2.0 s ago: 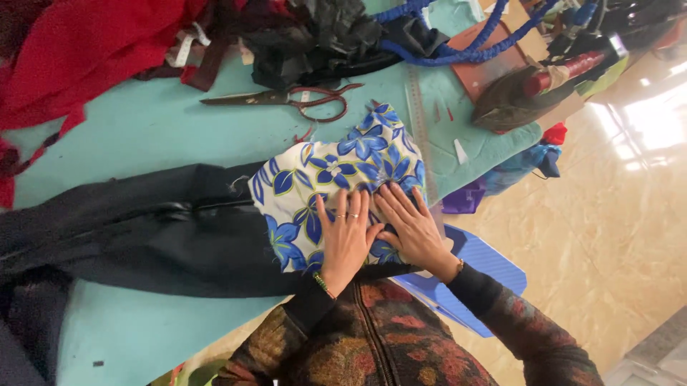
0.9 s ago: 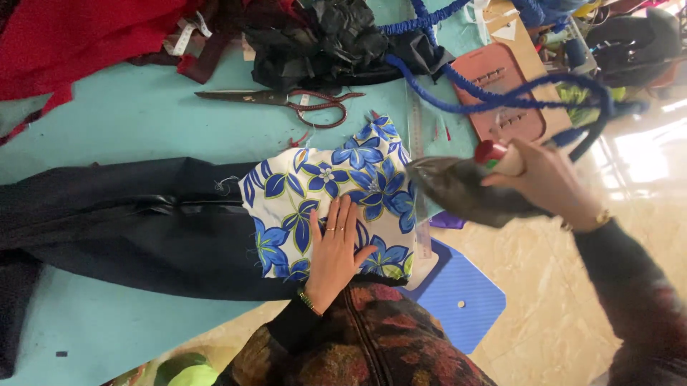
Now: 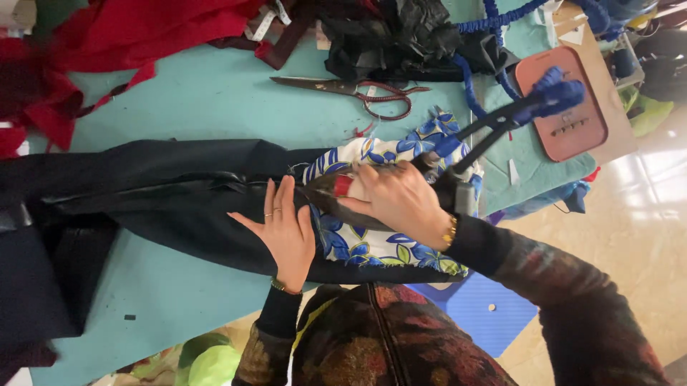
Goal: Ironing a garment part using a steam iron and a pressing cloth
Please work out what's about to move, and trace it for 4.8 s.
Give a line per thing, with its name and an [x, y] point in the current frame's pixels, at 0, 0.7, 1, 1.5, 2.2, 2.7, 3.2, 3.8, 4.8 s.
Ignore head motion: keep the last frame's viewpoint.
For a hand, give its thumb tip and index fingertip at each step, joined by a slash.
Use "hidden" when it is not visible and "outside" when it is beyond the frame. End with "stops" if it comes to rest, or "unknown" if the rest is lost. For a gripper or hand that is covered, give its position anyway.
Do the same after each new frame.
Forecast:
steam iron with red handle: [360, 199] [481, 214] [409, 206] [388, 207] [369, 207] [468, 217] [408, 205] [462, 210] [414, 203]
left hand: [308, 202]/[291, 174] [371, 220]/[357, 191] [356, 217]/[341, 187] [324, 237]/[300, 202] [346, 231]/[325, 198] [386, 228]/[369, 196] [364, 228]/[346, 197] [372, 222]/[346, 193] [353, 227]/[318, 191]
right hand: [340, 200]/[363, 174] [472, 218]/[501, 202] [389, 211]/[409, 185] [349, 210]/[375, 187] [345, 201]/[367, 174] [462, 222]/[489, 199] [380, 204]/[404, 179] [435, 216]/[457, 186] [376, 210]/[397, 188]

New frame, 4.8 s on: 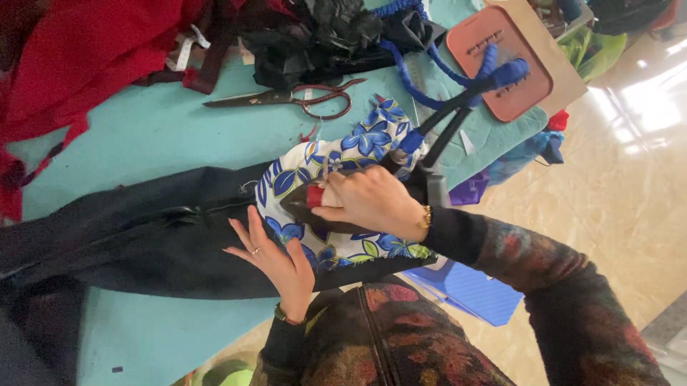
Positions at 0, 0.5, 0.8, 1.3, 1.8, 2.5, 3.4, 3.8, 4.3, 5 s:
steam iron with red handle: [338, 204] [333, 205] [419, 197] [349, 202] [382, 195] [439, 187] [532, 76] stops
blue floral pressing cloth: [346, 191] [346, 191] [346, 191] [346, 191] [346, 191] [346, 191] [346, 191] [353, 192] [364, 183] [134, 95]
left hand: [295, 238]/[253, 210] [321, 232]/[287, 208] [328, 228]/[297, 205] [295, 229]/[261, 210] [321, 223]/[295, 201] [358, 213]/[331, 187] [311, 222]/[268, 214] [300, 222]/[283, 223] [300, 191]/[293, 193] [322, 224]/[315, 191]
right hand: [318, 215]/[338, 188] [311, 211]/[330, 182] [407, 202]/[429, 175] [329, 210]/[344, 177] [370, 202]/[385, 169] [443, 207]/[452, 174] [546, 61]/[556, 61] [440, 148]/[434, 117] [457, 204]/[459, 182] [435, 184]/[432, 173]

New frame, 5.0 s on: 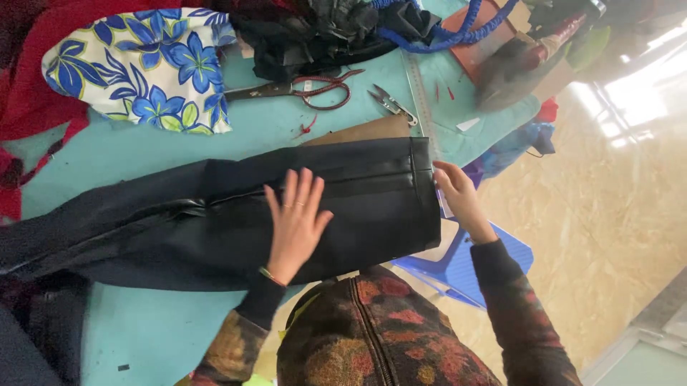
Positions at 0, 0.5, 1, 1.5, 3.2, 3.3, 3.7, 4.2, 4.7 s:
black garment with glossy seams: [195, 223] [195, 226] [280, 218] [307, 213] [291, 289] [288, 278] [272, 212] [265, 212] [246, 214]
left hand: [330, 212]/[322, 179] [297, 215]/[283, 186] [277, 222]/[271, 197] [187, 243]/[173, 222] outside outside [130, 157]/[128, 177] [222, 158]/[196, 144] [332, 206]/[318, 178]
right hand: [438, 171]/[434, 161] [437, 152]/[433, 153] [529, 149]/[529, 156] [568, 147]/[565, 156] [614, 153]/[612, 159] [592, 150]/[591, 155] [527, 138]/[526, 146] [496, 146]/[507, 132] [374, 205]/[369, 167]

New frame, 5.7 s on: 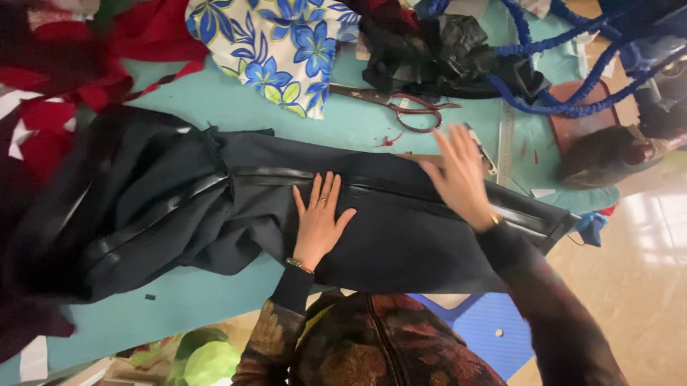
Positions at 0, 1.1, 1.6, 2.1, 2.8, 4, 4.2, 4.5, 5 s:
steam iron with red handle: [617, 155] [617, 155] [617, 155] [617, 155] [617, 155] [617, 155] [646, 157] [617, 183] [482, 224]
blue floral pressing cloth: [270, 51] hidden [497, 304] [500, 322] [412, 228] stops
left hand: [356, 211]/[338, 178] [328, 199]/[319, 175] outside/[516, 385] [420, 332]/[419, 311] [427, 234]/[424, 205] [453, 242]/[448, 213] [452, 241]/[447, 206] [448, 243]/[442, 206] [380, 209]/[376, 185]

